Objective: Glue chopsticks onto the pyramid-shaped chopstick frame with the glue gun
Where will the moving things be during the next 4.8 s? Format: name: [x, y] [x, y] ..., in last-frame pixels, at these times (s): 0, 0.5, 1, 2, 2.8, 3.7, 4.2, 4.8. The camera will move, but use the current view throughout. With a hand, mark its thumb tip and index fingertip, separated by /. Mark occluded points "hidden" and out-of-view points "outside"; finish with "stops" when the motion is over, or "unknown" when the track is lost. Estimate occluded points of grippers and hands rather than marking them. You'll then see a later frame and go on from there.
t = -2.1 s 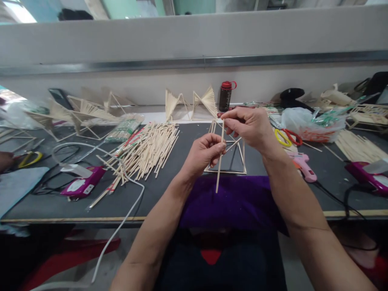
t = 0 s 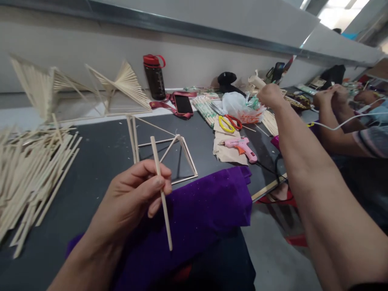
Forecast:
single wooden chopstick: [162, 194] [170, 194] [174, 197] hidden [150, 151] [148, 154] [145, 150] [142, 152]
left hand: [170, 178]/[171, 175] [180, 179]/[179, 178] [182, 184]/[182, 182] [124, 178]/[130, 183] [142, 195]/[147, 177] [147, 193]/[152, 180] stops

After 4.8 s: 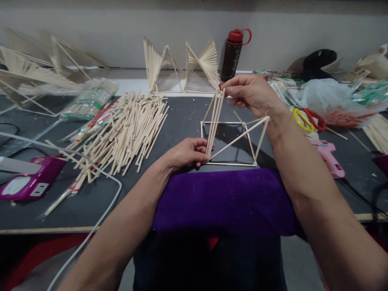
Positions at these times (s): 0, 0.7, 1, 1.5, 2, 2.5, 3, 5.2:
single wooden chopstick: [216, 124] [216, 124] [217, 124] [217, 122] [218, 122] [249, 91] [255, 108] [198, 150]
left hand: [212, 159]/[215, 150] [212, 160]/[216, 151] [212, 160]/[216, 151] [213, 160]/[216, 151] [213, 161]/[216, 152] [192, 125]/[191, 122] [273, 111]/[253, 109] [225, 142]/[224, 141]
right hand: [222, 93]/[224, 89] [223, 92]/[225, 88] [223, 93]/[225, 85] [221, 93]/[225, 85] [221, 91]/[225, 83] [282, 34]/[287, 25] [264, 101]/[258, 63] unknown

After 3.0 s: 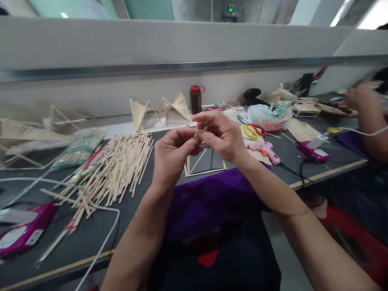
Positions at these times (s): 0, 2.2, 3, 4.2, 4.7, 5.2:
single wooden chopstick: [196, 136] [178, 163] [175, 168] [182, 173] [186, 173] [186, 174]
scissors with yellow and red handles: [250, 129] hidden [217, 168] [221, 172] stops
left hand: [203, 136]/[199, 135] [193, 154]/[193, 155] [191, 165]/[190, 165] [198, 170]/[195, 172] [200, 170]/[202, 171] [201, 169]/[201, 171]

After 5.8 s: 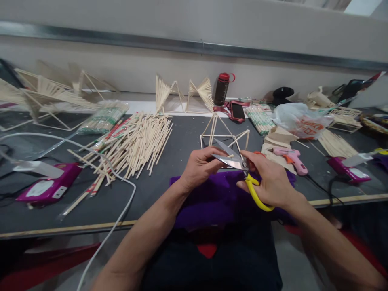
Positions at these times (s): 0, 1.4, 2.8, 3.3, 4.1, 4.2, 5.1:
left hand: [227, 161]/[228, 162] [227, 160]/[226, 161] [231, 160]/[229, 166] [227, 161]/[227, 170] [228, 161]/[227, 173] [228, 161]/[227, 173] [230, 162]/[230, 175]
right hand: [240, 180]/[242, 154] [242, 177]/[241, 154] [251, 177]/[241, 157] [240, 184]/[240, 158] [251, 178]/[240, 160] [251, 177]/[241, 159] [239, 185]/[241, 159]

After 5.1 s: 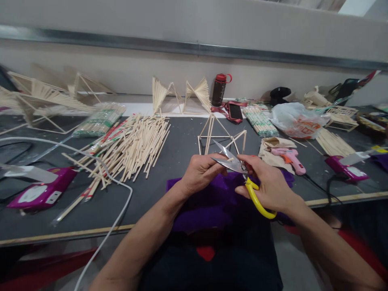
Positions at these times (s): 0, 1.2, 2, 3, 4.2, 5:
left hand: [227, 164]/[227, 177] [227, 165]/[227, 176] [229, 165]/[226, 178] [227, 166]/[228, 174] [228, 162]/[231, 166] [226, 163]/[229, 167]
right hand: [237, 186]/[238, 160] [249, 181]/[239, 162] [237, 186]/[239, 158] [239, 186]/[241, 162] [243, 189]/[233, 174] [237, 187]/[239, 162]

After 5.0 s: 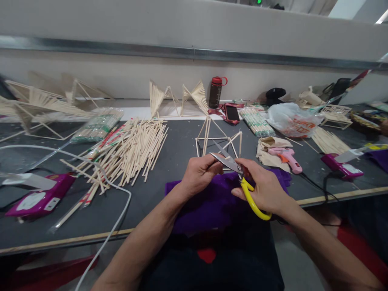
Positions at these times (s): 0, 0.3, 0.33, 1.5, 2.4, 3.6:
scissors with yellow and red handles: [241, 173] [241, 174] [241, 174] [265, 169] [292, 142] [280, 137]
left hand: [222, 164]/[226, 168] [224, 165]/[224, 171] [224, 165]/[224, 172] [226, 165]/[229, 165] [231, 173]/[233, 172] [235, 175]/[236, 175]
right hand: [234, 187]/[236, 163] [233, 189]/[234, 163] [233, 189]/[234, 163] [256, 176]/[257, 161] [291, 144]/[290, 135] [275, 139]/[276, 132]

